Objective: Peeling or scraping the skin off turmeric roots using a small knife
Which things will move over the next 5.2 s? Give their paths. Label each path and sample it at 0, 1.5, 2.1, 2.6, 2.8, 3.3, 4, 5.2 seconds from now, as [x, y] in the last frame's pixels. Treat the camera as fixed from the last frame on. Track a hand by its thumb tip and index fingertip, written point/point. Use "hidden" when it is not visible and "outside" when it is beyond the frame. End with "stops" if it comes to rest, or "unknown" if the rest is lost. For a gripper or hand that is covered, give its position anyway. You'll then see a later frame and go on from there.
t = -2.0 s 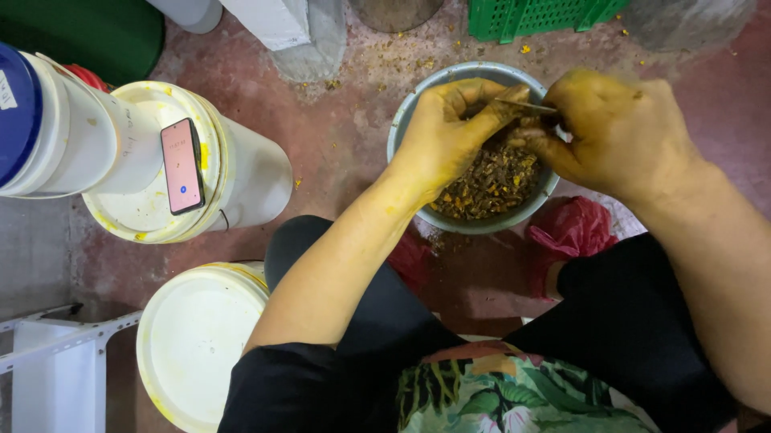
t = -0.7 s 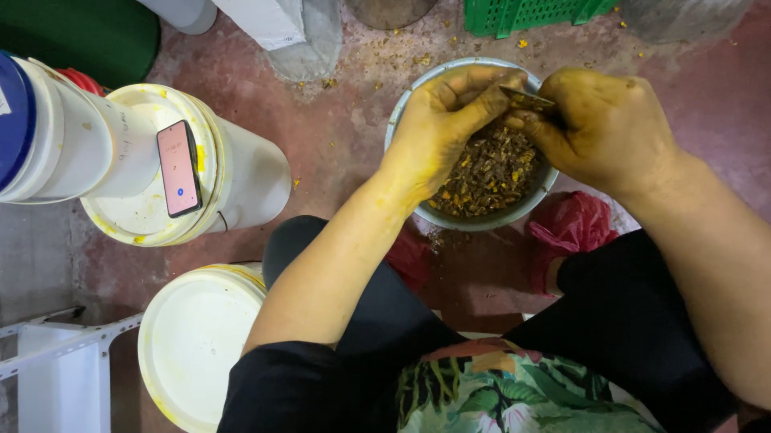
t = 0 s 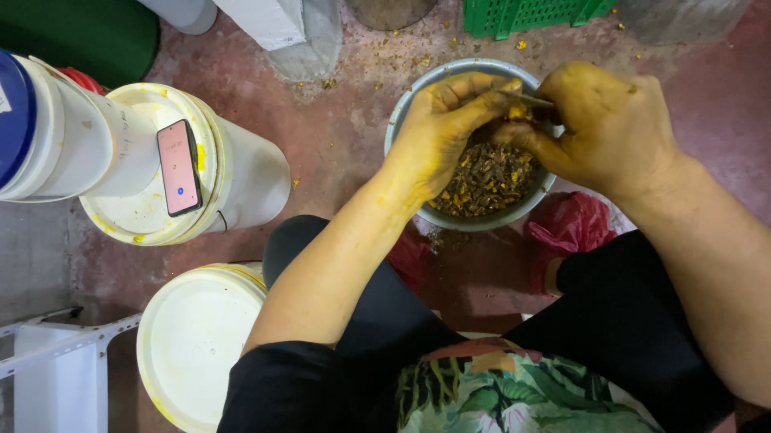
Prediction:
small knife: [532, 101] [520, 124] [534, 106] [530, 112] [533, 104] [534, 106] [524, 116] [547, 105]
left hand: [512, 94]/[517, 87] [514, 101]/[526, 87] [512, 100]/[525, 81] [515, 98]/[526, 72] [512, 100]/[525, 79] [515, 101]/[530, 84] [511, 94]/[528, 79] [523, 106]/[540, 77]
right hand: [507, 130]/[546, 101] [511, 129]/[542, 116] [513, 126]/[549, 105] [515, 123]/[546, 104] [517, 127]/[551, 100] [507, 130]/[558, 108] [518, 124]/[553, 113] [531, 114]/[568, 114]

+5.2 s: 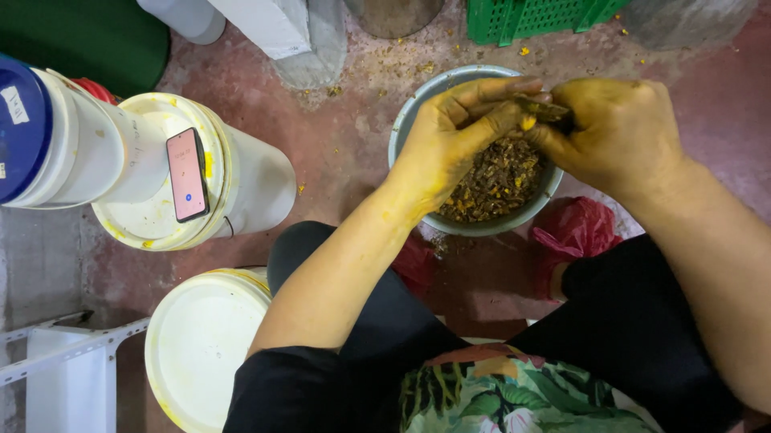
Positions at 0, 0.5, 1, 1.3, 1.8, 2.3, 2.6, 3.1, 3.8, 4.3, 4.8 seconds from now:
small knife: [546, 111] [539, 161] [543, 156] [569, 142] [567, 140] [611, 127] [592, 134] [602, 116] [582, 93] [520, 102] [524, 90]
small turmeric root: hidden hidden hidden hidden hidden hidden hidden hidden [499, 125] [498, 120] [509, 112]
left hand: [520, 112]/[536, 84] [418, 28]/[398, 15] [404, 11]/outside [460, 160]/[435, 155] [475, 195]/[471, 187] [484, 156]/[453, 115] [499, 190]/[489, 152] [461, 141]/[475, 122] [502, 131]/[504, 107] [493, 115]/[488, 97] [497, 98]/[509, 90]
right hand: [530, 120]/[567, 119] [522, 187]/[524, 178] [529, 183]/[533, 159] [542, 171]/[579, 153] [545, 168]/[590, 158] [584, 156]/[624, 141] [565, 160]/[609, 147] [579, 137]/[623, 125] [564, 123]/[603, 112] [508, 155]/[542, 112] [504, 124]/[547, 106]

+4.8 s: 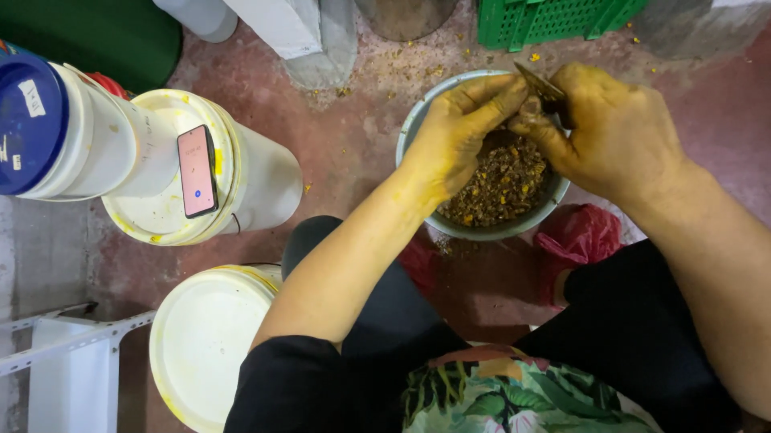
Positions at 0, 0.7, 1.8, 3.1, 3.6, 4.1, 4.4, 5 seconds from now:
small knife: [543, 85] [551, 113] [555, 102] [549, 108] [535, 115] [534, 125] [546, 84] [541, 94]
left hand: [518, 91]/[530, 83] [524, 97]/[539, 88] [527, 98]/[542, 86] [524, 98]/[543, 80] [521, 96]/[538, 76] [521, 93]/[540, 77] [511, 88]/[518, 66] [517, 100]/[532, 74]
right hand: [522, 119]/[566, 102] [531, 122]/[585, 127] [530, 131]/[573, 112] [528, 126]/[563, 106] [532, 129]/[553, 120] [523, 140]/[544, 120] [544, 105]/[568, 81] [525, 120]/[568, 103]

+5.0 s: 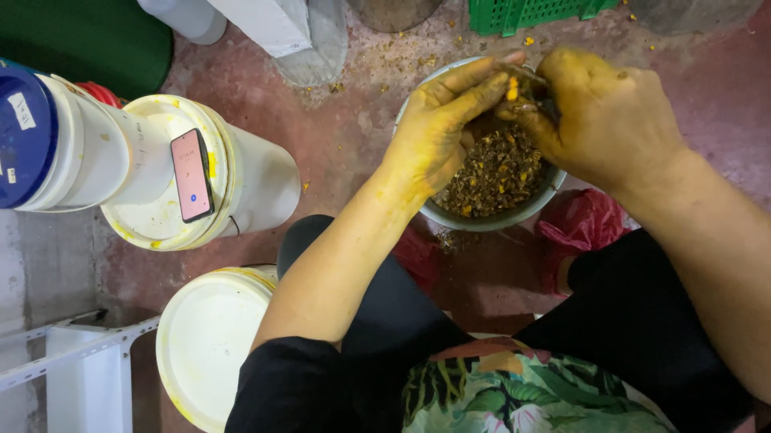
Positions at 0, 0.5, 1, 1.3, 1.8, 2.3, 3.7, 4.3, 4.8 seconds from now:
small knife: [530, 79] [519, 97] [542, 89] [525, 97] [537, 78] [534, 89] [514, 99] [534, 76] [528, 100]
right hand: [515, 108]/[558, 87] [520, 109]/[537, 90] [512, 114]/[558, 95] [510, 111]/[540, 95] [519, 108]/[559, 82] [518, 103]/[557, 95] [522, 113]/[537, 92] [512, 110]/[556, 96] [512, 114]/[524, 92]

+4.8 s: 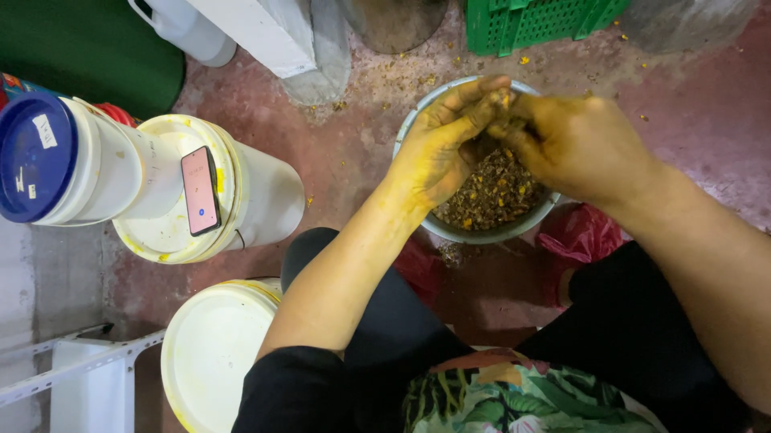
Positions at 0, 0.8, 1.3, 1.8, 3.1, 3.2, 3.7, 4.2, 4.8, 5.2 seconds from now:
small knife: [516, 119] [512, 97] [514, 106] [502, 120] [523, 119] [516, 100] [500, 130] [559, 83] [527, 108] [514, 129]
small turmeric root: [504, 102] [499, 114] [500, 118] [497, 109] [494, 115] [501, 121] [495, 113] [512, 116] [497, 120] [497, 115]
left hand: [491, 110]/[501, 82] [491, 106]/[502, 84] [492, 110]/[504, 86] [484, 110]/[497, 87] [488, 107]/[499, 88] [492, 114]/[494, 97] [487, 108]/[494, 90] [505, 110]/[500, 100] [487, 112]/[498, 98] [489, 113]/[498, 107]
right hand: [500, 133]/[512, 112] [492, 138]/[530, 108] [498, 136]/[513, 109] [503, 136]/[525, 124] [493, 138]/[503, 120] [500, 142]/[518, 98] [493, 145]/[516, 133] [517, 90]/[537, 100] [502, 146]/[542, 116] [500, 142]/[519, 124]

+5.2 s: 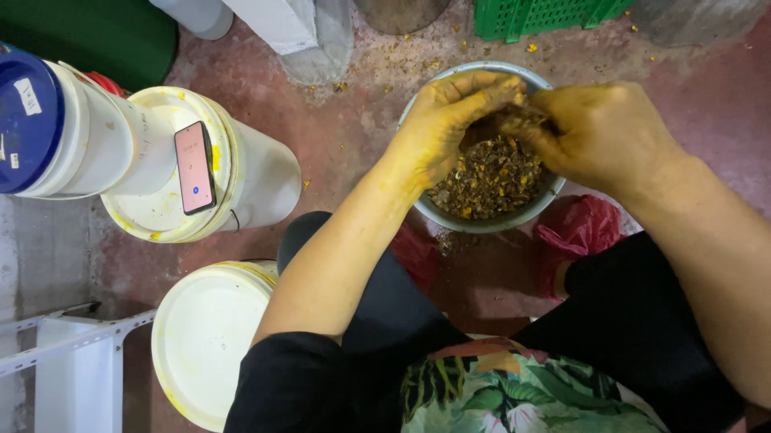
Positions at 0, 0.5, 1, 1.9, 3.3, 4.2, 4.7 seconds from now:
small knife: [530, 113] [537, 92] [550, 77] [535, 91] [522, 114] [542, 90] [531, 103]
small turmeric root: [517, 96] [518, 101] [508, 79] [514, 83] [513, 95] [524, 102] [520, 90]
left hand: [509, 93]/[518, 88] [513, 90]/[530, 62] [498, 76]/[513, 57] [504, 82]/[521, 71] [508, 74]/[510, 93] [512, 93]/[522, 86] [509, 91]/[522, 81]
right hand: [514, 126]/[535, 108] [516, 114]/[553, 139] [549, 96]/[554, 94] [522, 103]/[561, 109] [510, 119]/[538, 116] [519, 122]/[571, 108] [528, 116]/[554, 115]

